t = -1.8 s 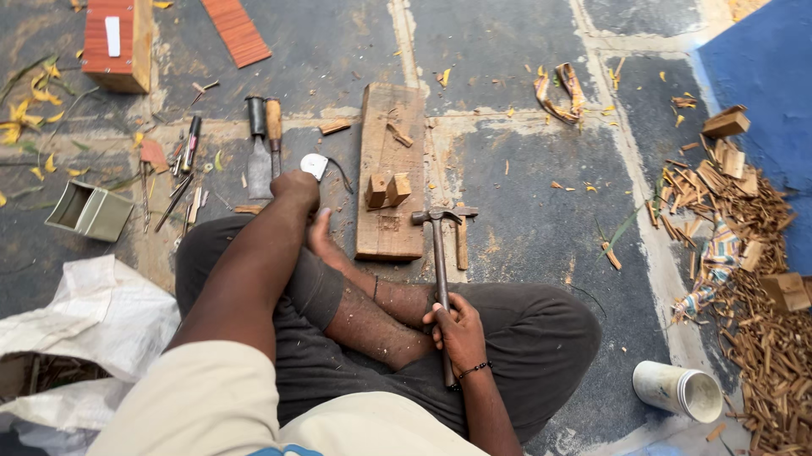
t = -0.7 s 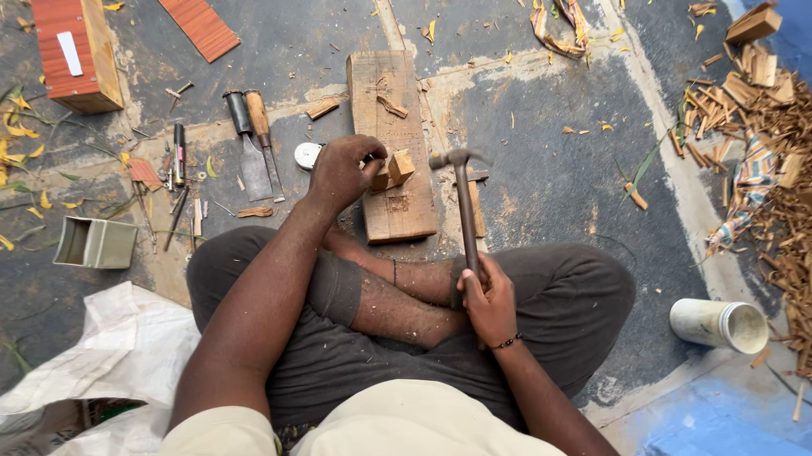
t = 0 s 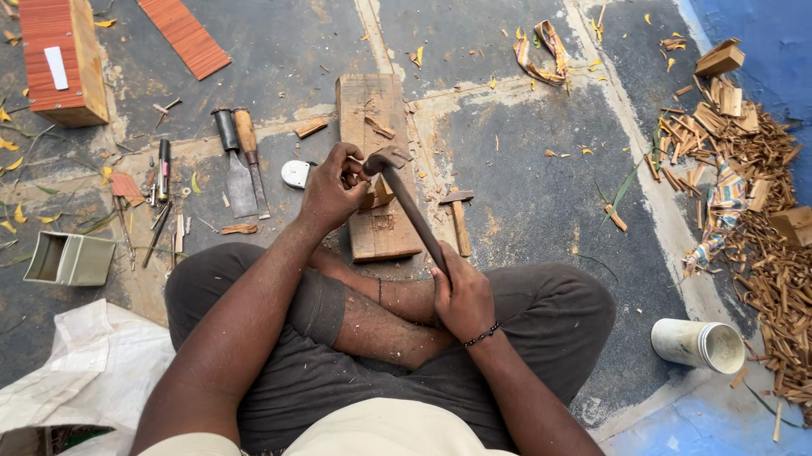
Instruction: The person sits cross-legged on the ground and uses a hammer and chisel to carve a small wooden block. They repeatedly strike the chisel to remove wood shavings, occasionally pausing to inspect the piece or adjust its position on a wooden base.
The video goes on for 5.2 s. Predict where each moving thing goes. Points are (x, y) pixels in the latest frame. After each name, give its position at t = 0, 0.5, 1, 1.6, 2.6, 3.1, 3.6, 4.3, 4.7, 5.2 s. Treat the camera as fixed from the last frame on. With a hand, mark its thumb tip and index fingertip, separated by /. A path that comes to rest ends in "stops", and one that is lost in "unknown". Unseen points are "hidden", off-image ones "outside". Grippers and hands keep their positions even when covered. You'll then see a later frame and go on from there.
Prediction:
metal claw hammer: (409, 205) (428, 199) (424, 198) (414, 204) (414, 209) (417, 203) (410, 198) (411, 202) (427, 190) (442, 193)
left hand: (363, 181)/(358, 157) (370, 205)/(360, 149) (375, 211)/(377, 173) (370, 184)/(368, 180) (369, 180)/(365, 178) (379, 195)/(368, 166) (376, 200)/(370, 174) stops
right hand: (435, 269)/(441, 239) (446, 264)/(457, 232) (441, 262)/(446, 235) (434, 270)/(438, 243) (439, 271)/(445, 237) (439, 266)/(446, 231) (443, 260)/(450, 224) (448, 268)/(453, 230) (448, 263)/(459, 224) (450, 262)/(466, 228)

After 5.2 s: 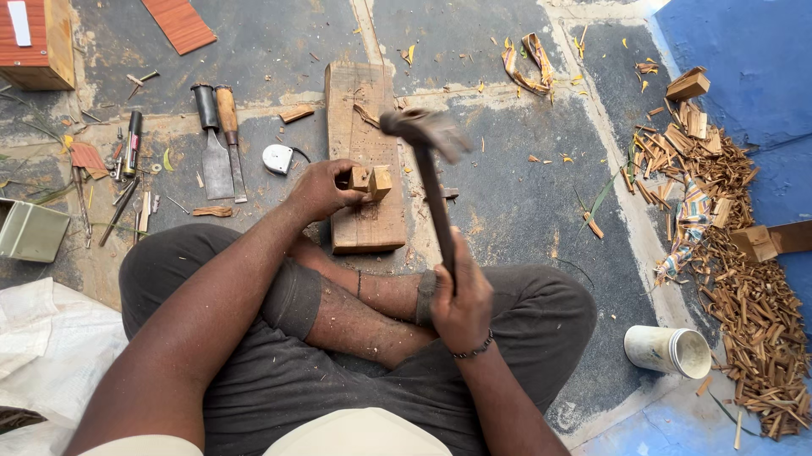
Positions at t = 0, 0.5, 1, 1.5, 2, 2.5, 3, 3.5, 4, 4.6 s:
metal claw hammer: (434, 193) (433, 195) (419, 196) (419, 200) (422, 206) (516, 228) (452, 189) (295, 121) (345, 178) (362, 170)
small wooden-handled hammer: (449, 205) (449, 205) (449, 205) (449, 205) (449, 205) (449, 205) (449, 205) (449, 205) (452, 203) (332, 212)
left hand: (365, 197)/(360, 172) (365, 196)/(360, 171) (368, 199)/(362, 176) (364, 197)/(363, 172) (365, 203)/(368, 173) (426, 243)/(447, 229) (460, 255)/(460, 234) (310, 157)/(314, 143) (351, 198)/(351, 191) (377, 219)/(385, 218)
right hand: (438, 262)/(456, 228) (436, 269)/(457, 235) (433, 270)/(451, 232) (432, 272)/(449, 238) (437, 271)/(440, 243) (500, 255)/(493, 245) (449, 275)/(455, 243) (463, 224)/(468, 212) (462, 219)/(468, 221) (378, 241)/(375, 225)

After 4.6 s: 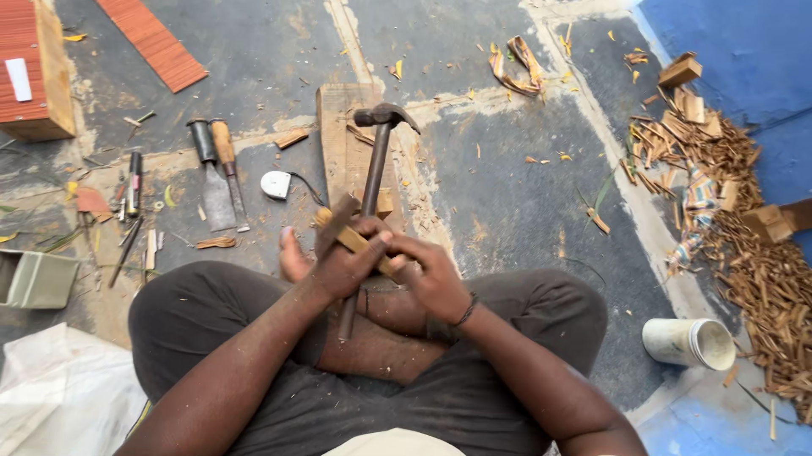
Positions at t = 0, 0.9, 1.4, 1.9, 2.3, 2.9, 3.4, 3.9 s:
metal claw hammer: (372, 193) (549, 208) (586, 133) (478, 169) (453, 181) (482, 199) (513, 180) (468, 189)
small wooden-handled hammer: (354, 239) (372, 215) (368, 185) (366, 194) (365, 194) (363, 202) (362, 204) (360, 195)
left hand: (391, 240)/(398, 237) (389, 224)/(396, 214) (359, 203)/(361, 206) (358, 203)/(364, 217) (359, 204)/(357, 220) (361, 207)/(351, 220) stops
right hand: (394, 261)/(388, 245) (576, 182)/(564, 188) (521, 175)/(514, 183) (460, 222)/(462, 209) (465, 229)/(468, 205) (467, 227)/(476, 210) (489, 226)/(497, 210) (479, 237)/(491, 214)

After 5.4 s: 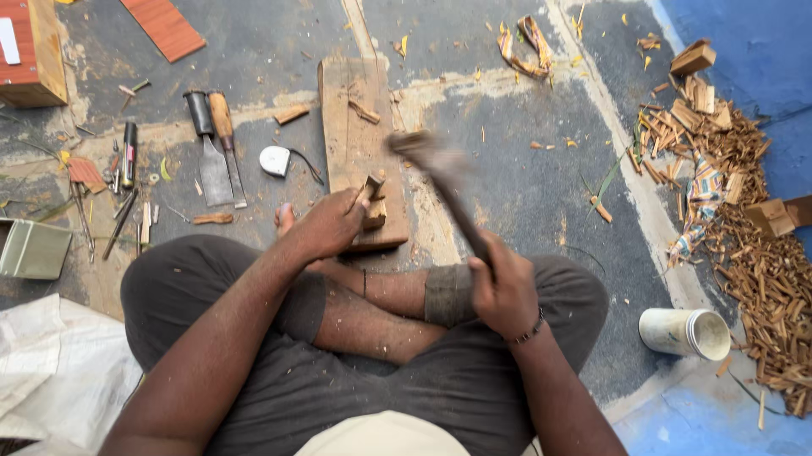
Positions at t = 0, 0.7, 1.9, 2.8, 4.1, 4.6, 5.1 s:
metal claw hammer: (457, 209) (449, 204) (470, 224) (480, 231) (446, 199) (476, 186) (464, 188)
small wooden-handled hammer: (365, 194) (365, 189) (370, 171) (332, 158) (355, 169) (357, 168) (356, 160)
small notched wooden block: (373, 213) (373, 213) (391, 188) (377, 180) stops
left hand: (364, 200)/(355, 207) (362, 194)/(353, 202) (359, 188)/(365, 158) (327, 180)/(325, 163) (343, 189)/(344, 168) (341, 186)/(345, 167) (339, 179)/(343, 163)
right hand: (469, 254)/(472, 228) (464, 243)/(464, 232) (475, 235)/(460, 238) (490, 237)/(467, 242) (453, 252)/(458, 225) (465, 247)/(475, 216) (463, 245)/(468, 224)

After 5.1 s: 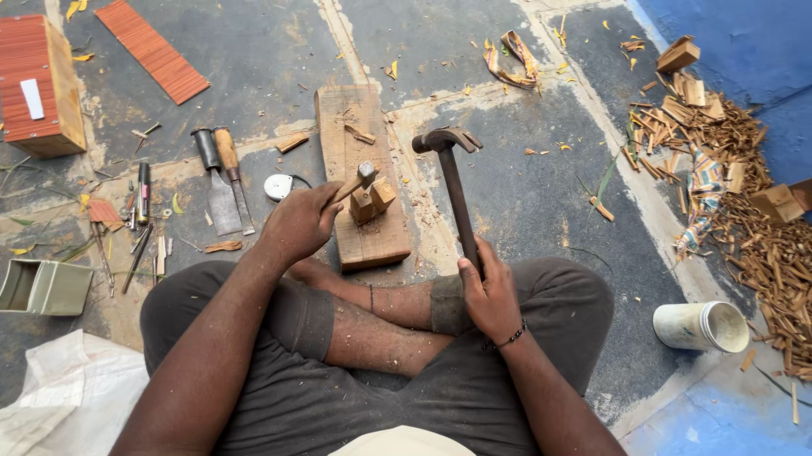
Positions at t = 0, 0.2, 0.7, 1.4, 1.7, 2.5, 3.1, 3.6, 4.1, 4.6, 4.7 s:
metal claw hammer: (458, 203) (457, 203) (411, 217) (429, 209) (488, 193) (457, 198) (422, 215) (429, 213) (440, 209) stops
right hand: (461, 258)/(465, 237) (459, 256)/(463, 235) (433, 272)/(438, 244) (448, 265)/(455, 237) (471, 255)/(476, 221) (462, 256)/(467, 231) (442, 270)/(447, 240) (452, 263)/(453, 233) (451, 261)/(456, 237) (449, 264)/(445, 239) (445, 266)/(440, 243)

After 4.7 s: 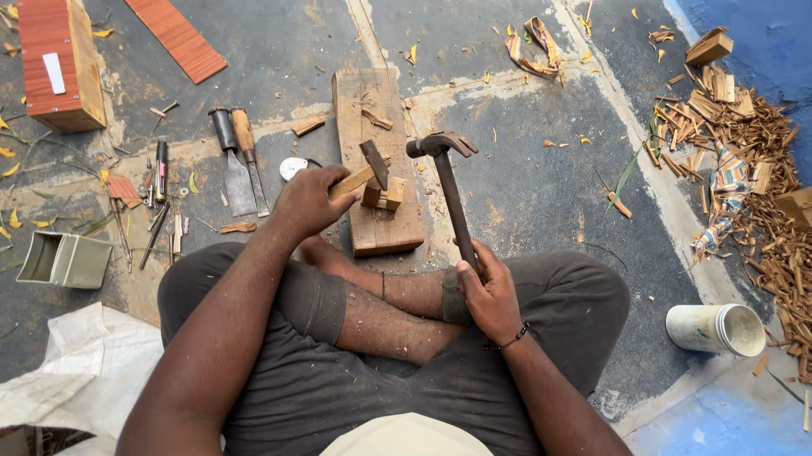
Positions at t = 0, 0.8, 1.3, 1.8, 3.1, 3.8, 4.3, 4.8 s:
metal claw hammer: (453, 203) (478, 185) (435, 177) (480, 196) (475, 200) (462, 176) (442, 188) (432, 200)
small wooden-handled hammer: (360, 176) (365, 175) (374, 177) (373, 166) (352, 157) (372, 183) (370, 182) (366, 180)
left hand: (358, 197)/(348, 177) (356, 193)/(350, 173) (360, 193)/(351, 184) (359, 194)/(360, 169) (344, 171)/(344, 186) (362, 199)/(352, 198) (359, 198)/(349, 197) (356, 197)/(347, 190)
right hand: (460, 264)/(455, 240) (474, 253)/(470, 235) (464, 222)/(470, 202) (480, 232)/(471, 226) (469, 236)/(465, 228) (465, 232)/(462, 224) (460, 238)/(466, 223) (461, 245)/(470, 230)

